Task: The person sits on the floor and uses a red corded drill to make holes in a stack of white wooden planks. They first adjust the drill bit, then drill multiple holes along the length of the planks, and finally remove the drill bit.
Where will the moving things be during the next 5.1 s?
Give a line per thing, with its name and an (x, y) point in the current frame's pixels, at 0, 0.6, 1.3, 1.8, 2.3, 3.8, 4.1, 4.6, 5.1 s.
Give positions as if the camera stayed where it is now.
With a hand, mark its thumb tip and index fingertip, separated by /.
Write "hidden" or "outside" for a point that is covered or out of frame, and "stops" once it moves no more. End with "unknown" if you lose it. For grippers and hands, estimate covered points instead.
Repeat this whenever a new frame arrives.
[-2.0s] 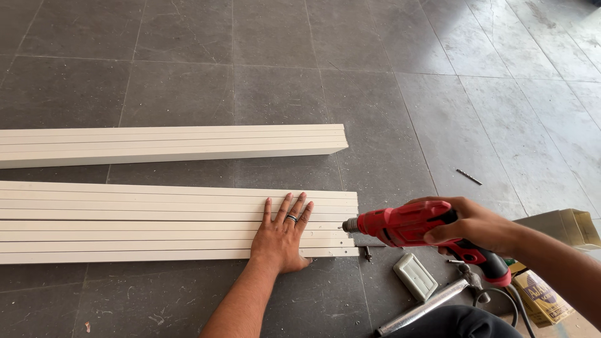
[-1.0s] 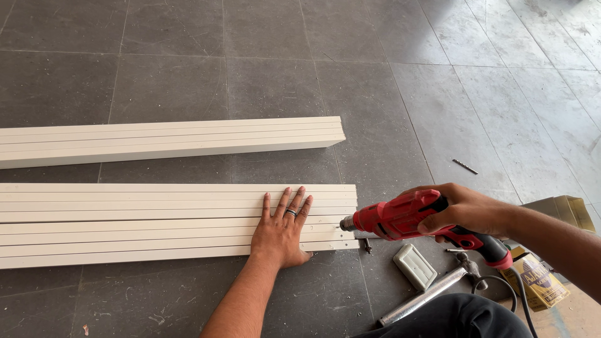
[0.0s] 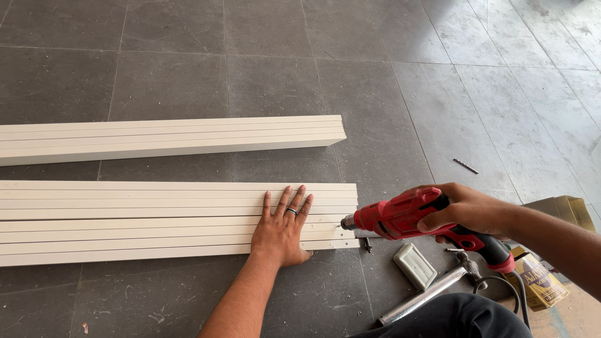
red corded drill: (409, 214) (404, 209) (381, 215) (373, 215) (368, 215) (404, 205) (403, 205) (391, 204) (373, 206)
right hand: (415, 231)/(403, 201) (393, 212)/(395, 204) (393, 240)/(369, 201) (393, 237)/(361, 204) (397, 233)/(359, 208) (409, 224)/(396, 189) (410, 224)/(395, 189) (399, 220)/(388, 191) (392, 231)/(370, 198)

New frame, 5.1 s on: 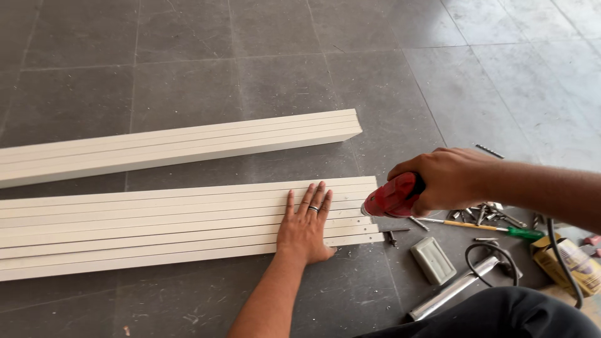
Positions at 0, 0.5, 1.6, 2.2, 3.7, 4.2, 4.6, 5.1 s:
red corded drill: (396, 196) (399, 192) (428, 188) (425, 185) (402, 189) (409, 182) (438, 177) (430, 179)
left hand: (333, 254)/(328, 192) (333, 254)/(328, 192) (324, 173)/(310, 176) (325, 174)/(311, 171) (332, 176)/(314, 167) (329, 175)/(312, 167) (323, 174)/(307, 171) (321, 173)/(310, 175)
right hand: (417, 220)/(392, 188) (418, 213)/(392, 178) (436, 203)/(422, 172) (434, 202)/(421, 170) (428, 199)/(389, 179) (429, 198)/(396, 169) (450, 192)/(430, 159) (438, 193)/(423, 163)

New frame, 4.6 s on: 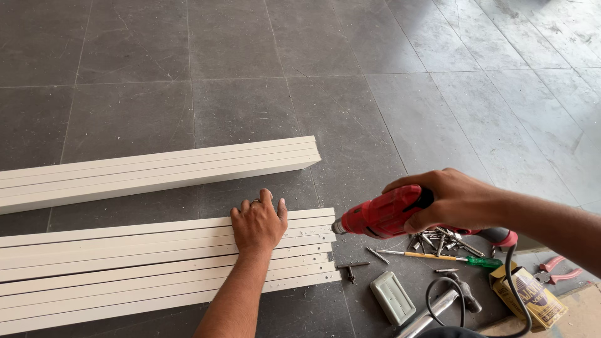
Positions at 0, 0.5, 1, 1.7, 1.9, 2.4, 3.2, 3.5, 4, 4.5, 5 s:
red corded drill: (391, 213) (385, 213) (382, 210) (357, 217) (348, 214) (351, 218) (373, 200) (374, 199) (372, 199) (358, 200) (349, 208)
right hand: (401, 232)/(385, 193) (392, 230)/(379, 195) (389, 228)/(377, 194) (378, 239)/(356, 211) (376, 233)/(355, 213) (380, 232)/(346, 210) (386, 217)/(368, 180) (387, 215)/(371, 181) (384, 215)/(369, 181) (377, 221)/(360, 187) (372, 224)/(353, 201)

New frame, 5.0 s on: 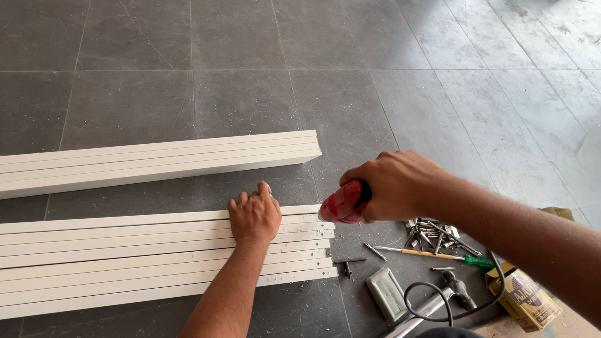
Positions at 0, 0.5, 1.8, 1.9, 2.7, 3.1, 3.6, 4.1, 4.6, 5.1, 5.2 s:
red corded drill: (347, 203) (341, 207) (366, 187) (366, 188) (352, 192) (345, 195) (338, 205) (363, 188) (304, 306) outside outside
left hand: (270, 199)/(264, 194) (268, 200)/(262, 195) (294, 214)/(274, 213) (295, 213)/(275, 213) (295, 214)/(277, 212) (296, 214)/(277, 212) (297, 215)/(277, 211) (292, 215)/(273, 214) (291, 257)/(291, 277) (246, 290)/(240, 320) (249, 290)/(242, 317)
right hand: (369, 220)/(351, 196) (363, 222)/(342, 199) (377, 203)/(366, 171) (378, 203)/(366, 171) (370, 212)/(355, 179) (369, 217)/(350, 182) (369, 222)/(345, 199) (382, 218)/(359, 173) (312, 305)/(302, 288) outside/(281, 331) outside/(280, 330)

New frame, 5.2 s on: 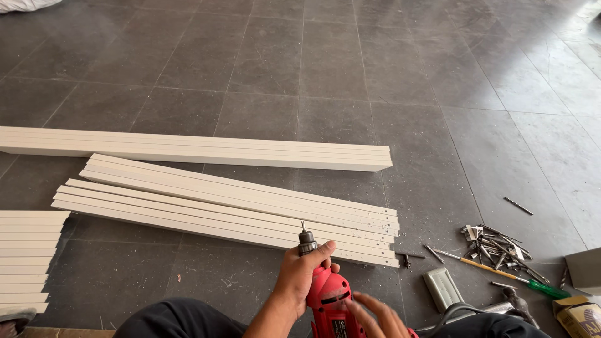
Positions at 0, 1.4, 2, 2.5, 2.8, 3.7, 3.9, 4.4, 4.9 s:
red corded drill: (331, 300) (328, 307) (334, 306) (340, 311) (338, 311) (347, 308) stops
T-shaped metal chuck key: (408, 257) (368, 248) (328, 249) (328, 245) (319, 241) hidden hidden (347, 248) (340, 245)
left hand: (332, 244)/(323, 264) (329, 252)/(324, 264) (328, 258)/(323, 260) (332, 262)/(321, 260) (330, 262)/(316, 263) (335, 257)/(328, 259) (335, 257)/(330, 260) (325, 254)/(324, 244) (330, 259)/(323, 247)
right hand: (345, 319)/(346, 294) (367, 233)/(368, 236) (324, 237)/(324, 244) (322, 228)/(323, 247) (317, 229)/(322, 240) (319, 236)/(320, 237) (325, 231)/(325, 233) (350, 241)/(339, 243) (346, 241)/(337, 244)

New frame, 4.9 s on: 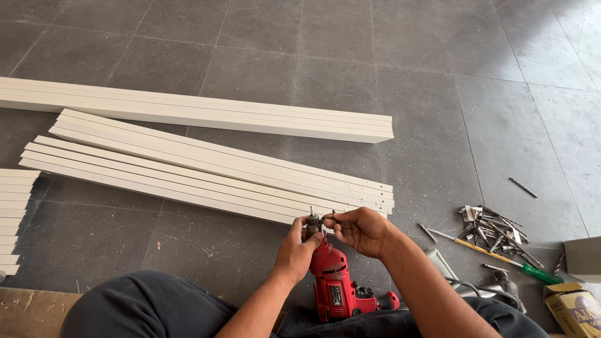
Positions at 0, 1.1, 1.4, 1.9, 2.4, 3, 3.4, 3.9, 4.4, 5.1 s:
T-shaped metal chuck key: (332, 219) hidden hidden (326, 219) (337, 213) (350, 206) (336, 227) (336, 225) (326, 224) (350, 224)
left hand: (319, 233)/(313, 220) (319, 238)/(311, 221) (324, 239)/(310, 215) (327, 239)/(311, 234) (331, 235)/(315, 231) (324, 236)/(314, 221) (323, 236)/(313, 223) (328, 237)/(313, 222) (318, 239)/(317, 227) (327, 239)/(318, 227)
right hand: (337, 215)/(328, 217) (324, 221)/(322, 218) (320, 226)/(318, 221) (311, 225)/(317, 225) (317, 219)/(316, 223) (346, 204)/(338, 194) (332, 222)/(328, 227) (333, 216)/(327, 223) (331, 224)/(330, 220) (349, 218)/(348, 218)

